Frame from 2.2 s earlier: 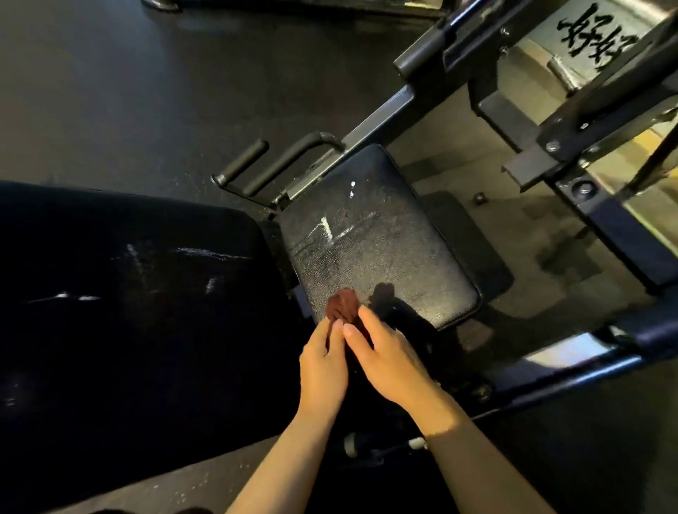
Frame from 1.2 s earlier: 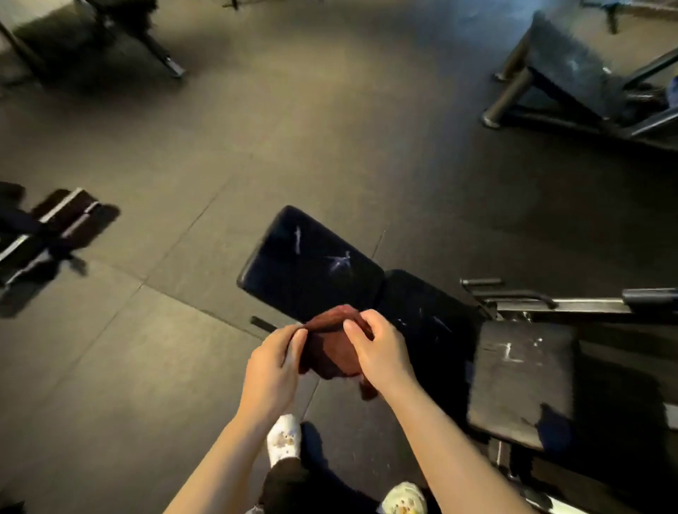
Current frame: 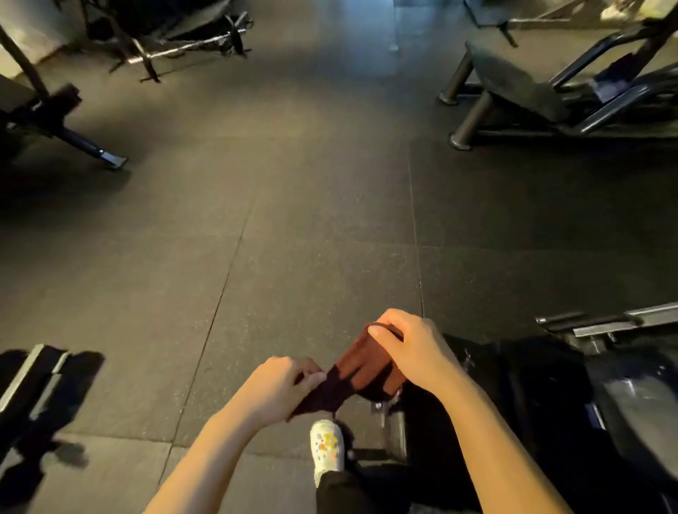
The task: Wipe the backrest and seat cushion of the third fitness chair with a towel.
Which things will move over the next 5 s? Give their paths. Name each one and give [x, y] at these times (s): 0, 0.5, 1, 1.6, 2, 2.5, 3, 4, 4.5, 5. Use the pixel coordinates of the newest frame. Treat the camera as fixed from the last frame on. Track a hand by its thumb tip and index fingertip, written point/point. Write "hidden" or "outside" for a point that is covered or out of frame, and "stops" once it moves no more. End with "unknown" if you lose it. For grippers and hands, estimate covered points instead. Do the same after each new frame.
reddish-brown towel: [352, 373] [345, 237] [375, 213] [463, 229] [403, 276] [413, 357] [413, 391] [411, 391] [413, 398] [411, 407]
left hand: [324, 373]/[325, 378] [319, 233]/[316, 238] [363, 204]/[370, 209] [458, 213]/[461, 205] [418, 256]/[422, 251] [417, 317]/[435, 339] [396, 320]/[431, 348] [389, 316]/[425, 348] [396, 321]/[430, 353] [415, 339]/[429, 379]
right hand: [371, 326]/[374, 336] [376, 231]/[378, 231] [397, 209]/[399, 211] [468, 254]/[463, 251] [372, 288]/[382, 281] [415, 350]/[401, 378] [420, 390]/[414, 419] [412, 414]/[402, 445] [416, 423]/[402, 454] [412, 427]/[401, 457]

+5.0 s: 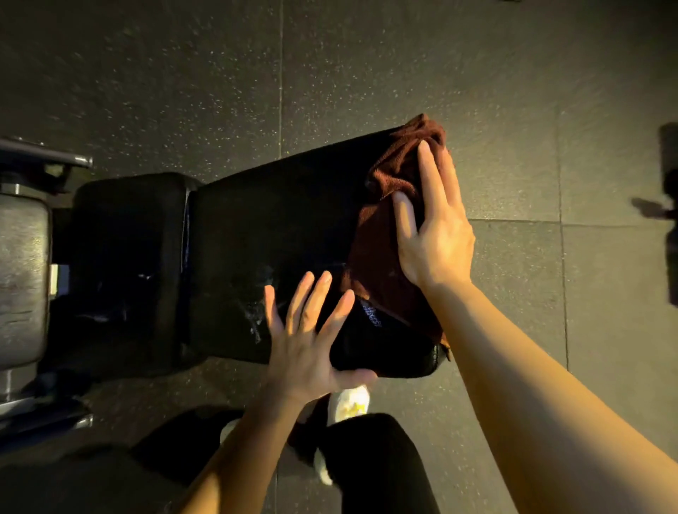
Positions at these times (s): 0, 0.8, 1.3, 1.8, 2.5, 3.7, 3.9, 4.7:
reddish-brown towel: [392, 228] [392, 351] [398, 221] [376, 336] [386, 260] [309, 286] [356, 292] [314, 315]
left hand: [375, 358]/[349, 282] [337, 376]/[328, 327] [328, 371]/[323, 334] [325, 386]/[320, 343] [320, 397]/[313, 352] [209, 342]/[183, 322] [207, 342]/[180, 320] [211, 336]/[190, 306]
right hand: [401, 191]/[426, 143] [394, 346]/[432, 305] [378, 202]/[414, 148] [357, 355]/[383, 309] [357, 242]/[374, 186] [259, 284]/[279, 234] [324, 276]/[349, 224] [277, 319]/[287, 266]

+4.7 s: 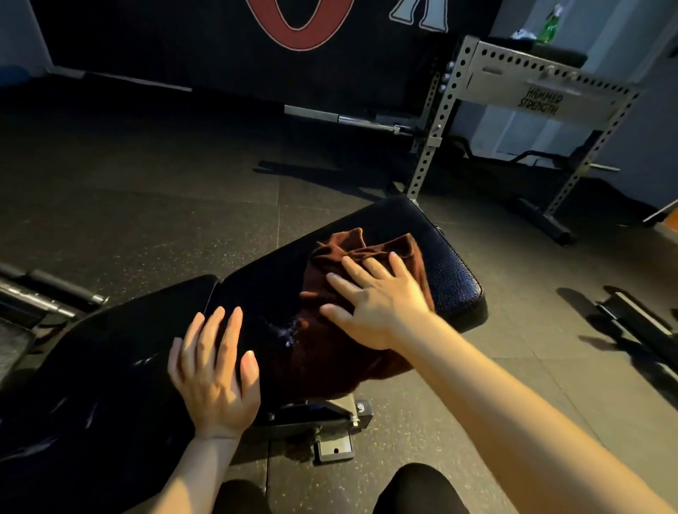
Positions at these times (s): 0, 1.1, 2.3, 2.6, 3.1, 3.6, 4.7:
reddish-brown towel: [355, 309] [386, 320] [387, 319] [380, 316] [424, 333] [418, 300] [397, 271]
left hand: [245, 346]/[231, 308] [241, 351]/[228, 316] [243, 340]/[231, 308] [248, 342]/[239, 308] [429, 343]/[426, 275] [497, 299]/[487, 269] [446, 225]/[447, 222]
right hand: [323, 302]/[327, 268] [362, 347]/[370, 304] [425, 342]/[398, 283] [384, 355]/[386, 290] [437, 293]/[416, 262] [539, 319]/[544, 290] [461, 314]/[461, 280]

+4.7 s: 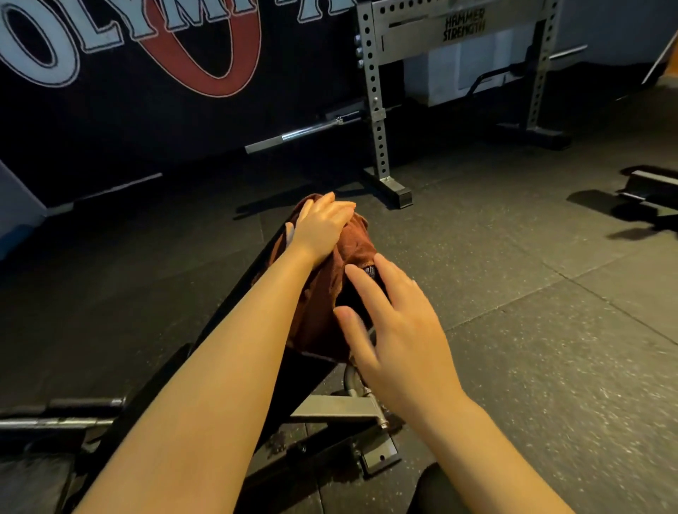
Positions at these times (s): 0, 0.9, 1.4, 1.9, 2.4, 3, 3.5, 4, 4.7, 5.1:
reddish-brown towel: [323, 273] [327, 258] [326, 268] [322, 279] [312, 287] [323, 277] [326, 310] [334, 318] [299, 340] [244, 405]
left hand: [345, 209]/[354, 205] [340, 216]/[346, 223] [276, 279]/[278, 256] [298, 333]/[275, 304] [314, 346]/[284, 313] [317, 337]/[282, 299] [312, 369]/[290, 320] [188, 409]/[173, 378] [155, 471]/[152, 442] [131, 507]/[110, 484]
right hand: [344, 305]/[350, 266] [350, 336]/[372, 276] [349, 291]/[350, 279] [292, 268]/[295, 232] [324, 286]/[335, 249] [305, 253]/[311, 216] [327, 352]/[333, 303] [226, 401]/[242, 330] [216, 362]/[226, 318] [155, 441]/[165, 401]

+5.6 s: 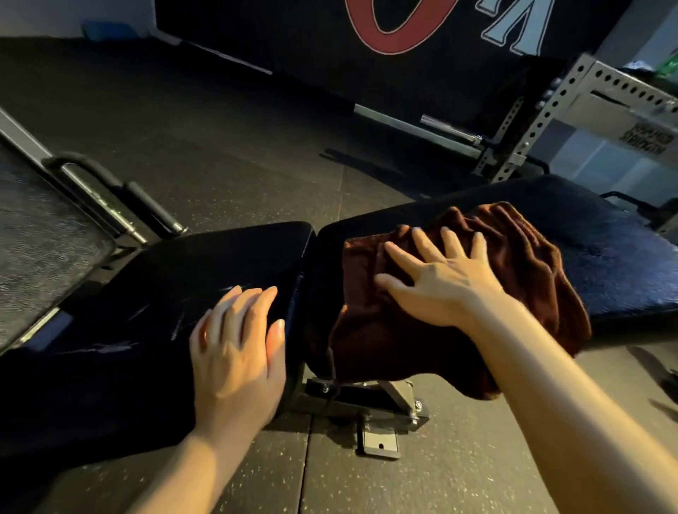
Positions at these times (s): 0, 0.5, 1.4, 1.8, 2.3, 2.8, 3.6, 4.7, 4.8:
reddish-brown towel: [450, 299] [388, 317] [421, 309] [470, 309] [423, 292] [414, 333] [405, 327] [393, 321] [384, 327]
left hand: [271, 324]/[263, 290] [264, 325]/[255, 287] [277, 338]/[267, 292] [289, 336]/[273, 297] [292, 329]/[280, 295] [284, 332]/[272, 290] [283, 332]/[271, 289] [285, 332]/[265, 298] [284, 335]/[266, 299]
right hand: [377, 271]/[384, 238] [342, 286]/[348, 254] [299, 302]/[313, 265] [434, 279]/[439, 240] [326, 264]/[352, 234] [398, 363]/[368, 277] [297, 365]/[291, 284] [313, 377]/[303, 282] [345, 374]/[325, 280]

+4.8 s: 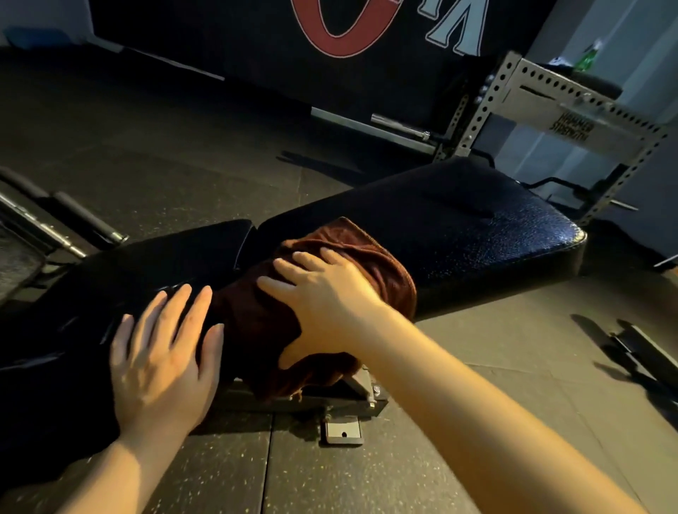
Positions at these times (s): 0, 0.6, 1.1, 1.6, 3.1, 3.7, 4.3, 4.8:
reddish-brown towel: [312, 307] [344, 304] [185, 343] [193, 346] [153, 364] [165, 369] [129, 385] [136, 372]
left hand: [210, 324]/[194, 292] [207, 317]/[196, 289] [79, 308]/[94, 292] [230, 276]/[235, 253] [172, 329]/[168, 298] [241, 343]/[236, 281] [184, 401]/[172, 323] [168, 330]/[175, 299]
right hand: [275, 356]/[253, 268] [247, 323]/[251, 273] [109, 384]/[138, 305] [253, 281]/[265, 280] [244, 298]/[256, 284] [242, 295]/[256, 281] [241, 303]/[259, 290] [191, 332]/[214, 310]

